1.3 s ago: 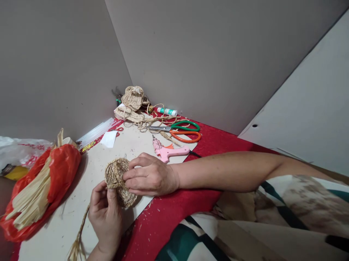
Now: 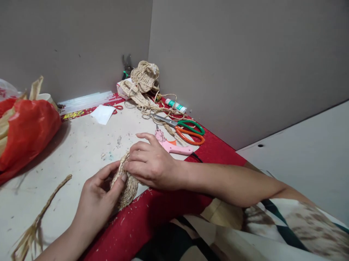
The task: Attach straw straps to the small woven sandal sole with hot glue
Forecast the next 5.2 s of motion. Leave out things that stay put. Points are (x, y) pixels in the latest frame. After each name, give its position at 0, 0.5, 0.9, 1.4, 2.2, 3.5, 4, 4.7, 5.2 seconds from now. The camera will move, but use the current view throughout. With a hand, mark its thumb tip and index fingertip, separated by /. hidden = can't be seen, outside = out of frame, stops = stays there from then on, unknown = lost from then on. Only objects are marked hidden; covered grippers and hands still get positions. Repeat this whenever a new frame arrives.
small woven straw sandal: (125, 183) (124, 188) (125, 192) (126, 196) (125, 186) (117, 168) (105, 165) (106, 165) (110, 170)
left hand: (127, 176)/(124, 165) (126, 177)/(127, 168) (126, 178)/(126, 170) (128, 179)/(128, 178) (122, 176)/(121, 173) (108, 166)/(101, 160) (99, 160)/(91, 157) (101, 158)/(92, 155) (108, 163)/(94, 161)
right hand: (130, 169)/(127, 169) (128, 174)/(125, 173) (129, 174)/(126, 174) (128, 179)/(127, 177) (129, 172)/(124, 165) (133, 153)/(130, 153) (147, 130)/(145, 130) (195, 160)/(185, 156) unknown

